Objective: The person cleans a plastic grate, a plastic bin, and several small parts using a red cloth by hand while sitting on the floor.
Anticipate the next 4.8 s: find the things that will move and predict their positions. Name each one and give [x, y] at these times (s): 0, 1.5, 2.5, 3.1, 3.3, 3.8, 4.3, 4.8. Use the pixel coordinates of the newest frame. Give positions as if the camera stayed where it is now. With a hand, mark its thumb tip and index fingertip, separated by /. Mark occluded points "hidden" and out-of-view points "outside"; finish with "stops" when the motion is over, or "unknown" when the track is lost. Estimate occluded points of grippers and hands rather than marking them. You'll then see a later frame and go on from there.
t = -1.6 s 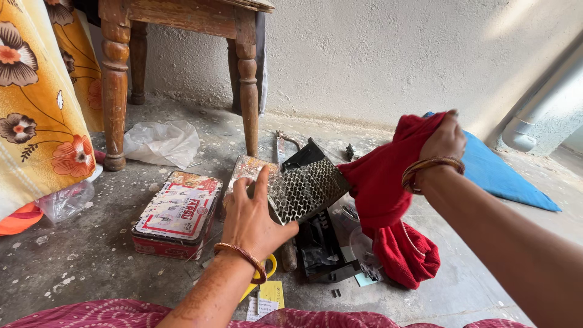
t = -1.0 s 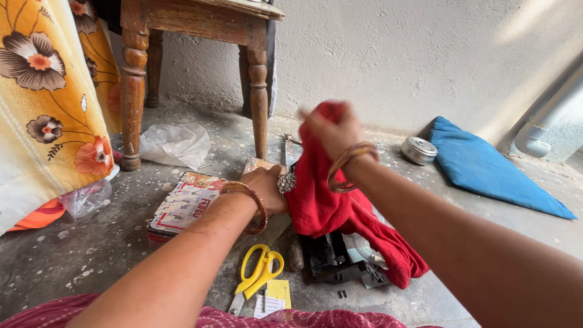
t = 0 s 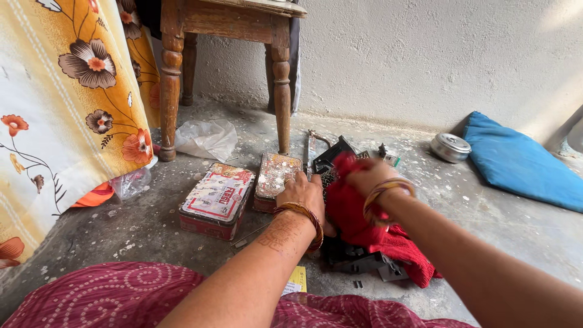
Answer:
red cloth: [360, 219] [366, 217] [350, 229] [354, 251] [344, 243] [287, 212] [276, 218] [270, 231]
left hand: [324, 227]/[310, 183] [323, 231]/[310, 172] [315, 233]/[298, 173] [309, 239]/[290, 177] [290, 209]/[277, 174] [235, 202]/[223, 168] [231, 198]/[222, 175] [225, 198]/[205, 197]
right hand: [352, 175]/[356, 164] [342, 173]/[348, 153] [346, 190]/[343, 172] [328, 217]/[323, 206] [324, 217]/[302, 223] [259, 150]/[254, 134] [247, 181]/[251, 163] [246, 200]/[249, 182]

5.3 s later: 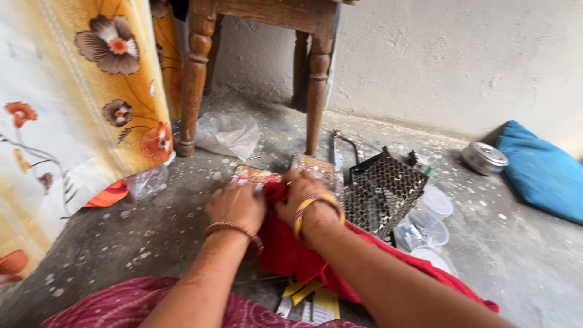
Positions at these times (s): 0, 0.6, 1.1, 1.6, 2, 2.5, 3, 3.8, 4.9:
red cloth: [296, 251] [364, 228] [367, 249] [441, 246] [441, 251] [380, 248] [376, 264] [393, 270] [467, 301]
honeycomb mesh grate: [381, 194] [381, 194] [381, 194] [381, 194] [381, 194] [370, 211] [370, 199] [372, 201] [412, 227]
left hand: [262, 193]/[253, 185] [302, 206]/[296, 191] [333, 220]/[328, 209] [426, 168]/[428, 172] [379, 216]/[363, 173] [357, 276]/[339, 196] [329, 251]/[331, 191] [327, 257]/[329, 190] [455, 250]/[433, 206]
right hand: [285, 198]/[289, 180] [381, 146]/[386, 134] [372, 211]/[381, 181] [432, 186]/[423, 151] [439, 185]/[435, 154] [357, 241]/[369, 190] [359, 232]/[363, 203] [377, 226]/[371, 213] [494, 250]/[497, 259]

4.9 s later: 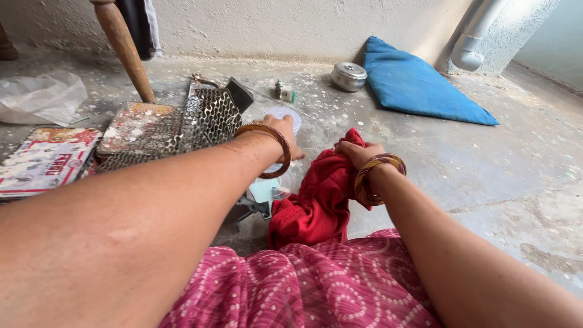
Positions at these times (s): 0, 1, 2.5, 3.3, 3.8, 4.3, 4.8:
clear plastic tub with hinged lid: hidden [268, 151] [285, 163] [295, 162] [312, 140] [304, 137] [302, 138]
left hand: [303, 157]/[282, 121] [268, 173]/[272, 169] [266, 193]/[255, 177] [286, 131]/[273, 150] [312, 122]/[287, 141] [296, 102]/[288, 137] [302, 116]/[282, 136]
right hand: [339, 147]/[350, 155] [313, 155]/[323, 137] [330, 164]/[345, 135] [293, 188]/[297, 180] [302, 154]/[304, 153] [291, 157]/[291, 149] [291, 161]/[291, 153]

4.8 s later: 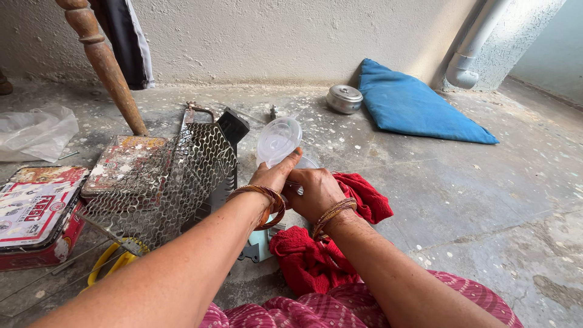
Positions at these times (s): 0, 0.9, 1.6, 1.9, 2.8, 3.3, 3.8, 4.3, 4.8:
clear plastic tub with hinged lid: [299, 169] [313, 165] [378, 144] [342, 136] [296, 189] [302, 203] stops
bunch of screws and small metal parts: hidden hidden hidden [358, 183] [340, 183] [334, 180] [323, 191] stops
left hand: [298, 147]/[279, 165] [323, 157]/[302, 141] [385, 169]/[403, 150] [356, 160]/[354, 126] [299, 169]/[255, 174] [333, 181]/[328, 163] [318, 184]/[312, 174] [296, 172]/[298, 170] [315, 178]/[313, 175]
right hand: [288, 193]/[287, 184] [350, 157]/[335, 160] [341, 175]/[342, 165] [367, 144]/[357, 135] [350, 166]/[337, 167] [336, 162]/[325, 168] [320, 160]/[309, 178] [322, 166]/[315, 176] [317, 175]/[310, 181]

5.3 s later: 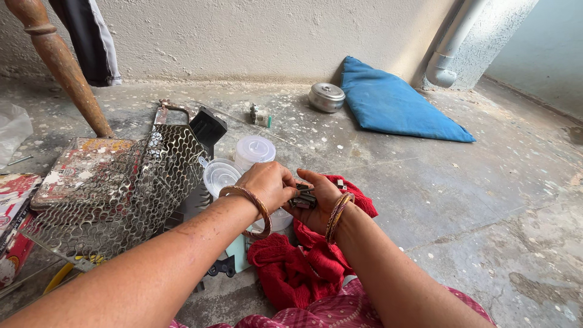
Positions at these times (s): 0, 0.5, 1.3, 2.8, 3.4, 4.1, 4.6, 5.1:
left hand: [295, 193]/[291, 190] [272, 169]/[269, 173] [305, 191]/[307, 186] [295, 191]/[300, 182] [283, 156]/[276, 164] [279, 195]/[285, 164] [274, 191]/[275, 186] [288, 176]/[283, 186]
right hand: [302, 171]/[287, 184] [304, 169]/[294, 176] [307, 170]/[296, 175] [302, 169]/[288, 179] [296, 175]/[291, 180] [292, 172]/[286, 177] [290, 172]/[282, 173] [306, 169]/[296, 164]

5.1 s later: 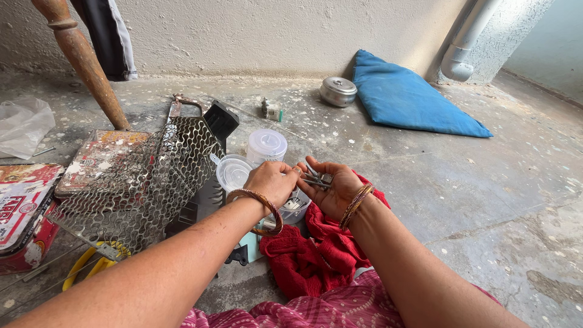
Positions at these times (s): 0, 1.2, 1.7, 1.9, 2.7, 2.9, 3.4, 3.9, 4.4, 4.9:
bunch of screws and small metal parts: [318, 180] [317, 188] [305, 193] [304, 191] [306, 176] [295, 206] [295, 206] [295, 206] [295, 206] hidden
left hand: [299, 170]/[294, 180] [286, 179]/[277, 176] [294, 179]/[287, 173] [293, 174]/[285, 168] [305, 183]/[301, 176] [296, 178]/[292, 173] [308, 187]/[297, 167] [301, 178]/[295, 169] [284, 216]/[291, 193] [215, 168]/[215, 140]
right hand: [317, 164]/[307, 159] [312, 175]/[304, 167] [295, 177]/[287, 177] [296, 175]/[287, 178] [310, 157]/[294, 152] [311, 158]/[296, 154] [324, 143]/[303, 161] [308, 160]/[310, 152] [296, 201]/[313, 172] [244, 195]/[239, 169]

